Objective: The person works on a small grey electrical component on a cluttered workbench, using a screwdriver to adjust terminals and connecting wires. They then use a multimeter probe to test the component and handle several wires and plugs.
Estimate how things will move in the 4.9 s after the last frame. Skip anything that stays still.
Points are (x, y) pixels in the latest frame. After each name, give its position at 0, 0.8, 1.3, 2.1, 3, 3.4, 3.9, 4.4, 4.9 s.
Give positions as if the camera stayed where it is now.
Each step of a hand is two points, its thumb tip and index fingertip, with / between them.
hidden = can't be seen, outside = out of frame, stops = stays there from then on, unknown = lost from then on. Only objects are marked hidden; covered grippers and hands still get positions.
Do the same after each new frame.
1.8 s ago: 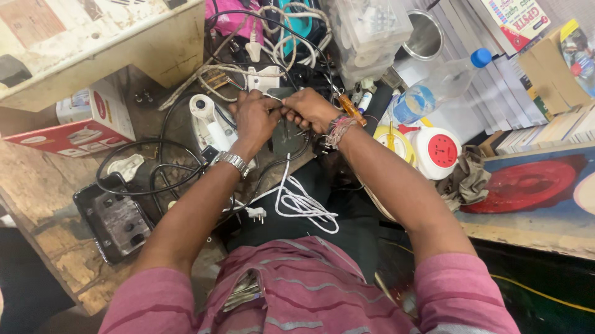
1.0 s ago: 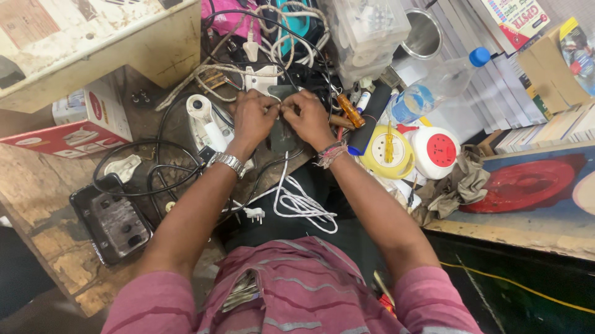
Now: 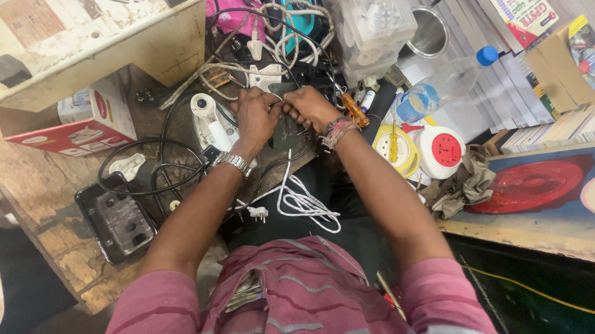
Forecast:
right hand: (283, 93)/(286, 110) (284, 98)/(289, 102) (281, 105)/(284, 115) (297, 86)/(299, 111) (283, 103)/(285, 100) (289, 103)/(291, 101) (287, 85)/(293, 101) (283, 97)/(291, 99) (285, 101)/(289, 93)

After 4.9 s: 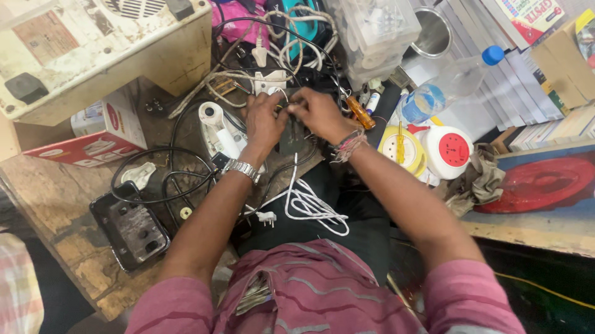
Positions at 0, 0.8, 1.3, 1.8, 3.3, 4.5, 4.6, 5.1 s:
grey cover plate with terminals: (292, 133) (294, 125) (291, 131) (290, 118) (292, 125) (295, 116) (296, 112) (289, 118)
left hand: (287, 112)/(283, 96) (286, 112)/(285, 105) (287, 108)/(286, 102) (280, 103)/(279, 98) (285, 111)/(283, 104) (260, 82)/(259, 72) (272, 95)/(273, 79) (278, 89)/(276, 87)
right hand: (290, 105)/(294, 98) (295, 105)/(296, 102) (294, 101)/(295, 98) (287, 111)/(289, 107) (295, 113)/(297, 105) (291, 116)/(296, 113) (293, 107)/(297, 105) (282, 119)/(287, 113)

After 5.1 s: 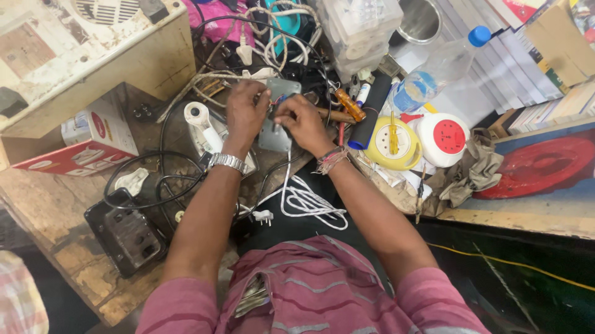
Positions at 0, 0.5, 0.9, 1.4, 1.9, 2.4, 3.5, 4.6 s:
grey cover plate with terminals: (278, 115) (289, 120) stops
test probe with black lead: (420, 193) (420, 193) (420, 193) (420, 193) (420, 193) (420, 193) (324, 187) (346, 191)
black test probe with tan-sleeved lead: (422, 185) (422, 185) (422, 185) (422, 185) (422, 185) (422, 185) (326, 173) (365, 208)
left hand: (268, 87)/(266, 84) (235, 82)/(230, 55) (263, 190)/(260, 185) (293, 227)/(290, 221) (286, 244)/(287, 234) (307, 233)/(307, 226) (306, 217)/(317, 212) (352, 189)/(363, 193)
right hand: (274, 117)/(278, 111) (292, 123)/(296, 107) (314, 208)/(314, 197) (306, 228)/(302, 218) (360, 220)/(360, 213) (365, 246)/(371, 241) (365, 286)/(366, 296) outside

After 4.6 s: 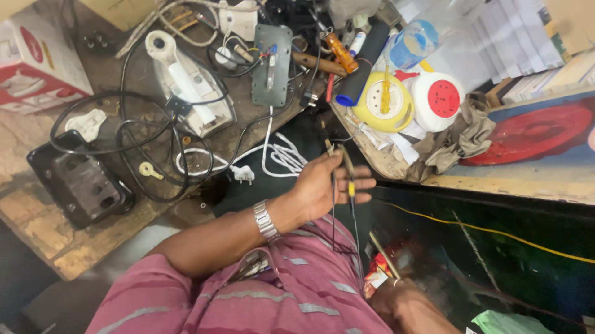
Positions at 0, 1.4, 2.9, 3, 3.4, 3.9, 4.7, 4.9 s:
test probe with black lead: (330, 153) (254, 99) (245, 99) (253, 99) (259, 101) (225, 116) (236, 71) (240, 68)
black test probe with tan-sleeved lead: (349, 172) (261, 139) (245, 133) (256, 133) (275, 138) (400, 126) (379, 146) (375, 149)
left hand: (337, 151)/(348, 156) (251, 108)/(270, 110) (233, 109)/(241, 105) (240, 119)/(247, 117) (262, 129)/(271, 126) (219, 114)/(219, 90) (229, 83)/(230, 71) (228, 81)/(227, 69)
right hand: (381, 302)/(380, 298) outside unknown

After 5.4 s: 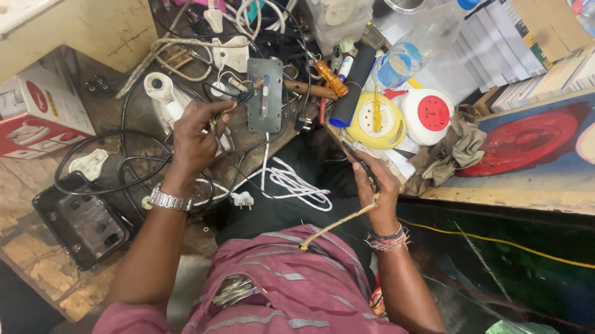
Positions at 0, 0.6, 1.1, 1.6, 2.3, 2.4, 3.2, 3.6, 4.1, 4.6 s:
test probe with black lead: (238, 100) (239, 99) (238, 98) (239, 99) (240, 100) (241, 98) (244, 99) (241, 113) (241, 102) (231, 92)
black test probe with tan-sleeved lead: (363, 167) (360, 172) (337, 164) (324, 164) (325, 161) (325, 162) (327, 161) (340, 161) (345, 160) (347, 154)
left hand: (228, 116)/(229, 103) (226, 115)/(227, 104) (223, 116)/(225, 105) (225, 117)/(228, 106) (229, 117)/(231, 105) (230, 118)/(232, 104) (233, 119)/(234, 106) (230, 122)/(232, 113) (231, 118)/(231, 107) (226, 100)/(227, 94)
right hand: (356, 163)/(358, 151) (351, 166)/(354, 154) (332, 165)/(335, 150) (320, 166)/(321, 152) (321, 164)/(323, 148) (321, 165)/(323, 150) (323, 165)/(326, 149) (334, 161)/(337, 148) (339, 159)/(342, 147) (343, 156)/(346, 143)

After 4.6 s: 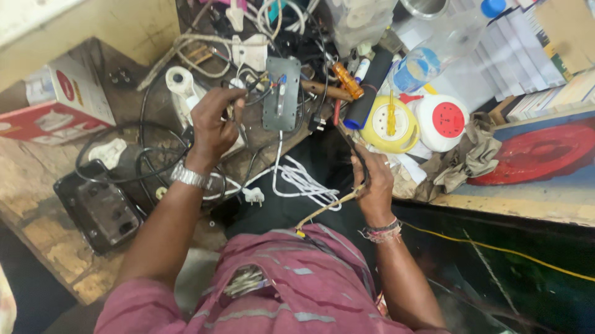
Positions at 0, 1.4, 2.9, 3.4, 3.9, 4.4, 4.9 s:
test probe with black lead: (247, 90) (263, 94) stops
black test probe with tan-sleeved lead: (358, 157) (357, 160) (343, 163) stops
left hand: (242, 98)/(244, 92) (252, 107)/(257, 98) (248, 107)/(253, 99) stops
right hand: (354, 158)/(358, 145) (350, 158)/(353, 144) (336, 161)/(340, 147) stops

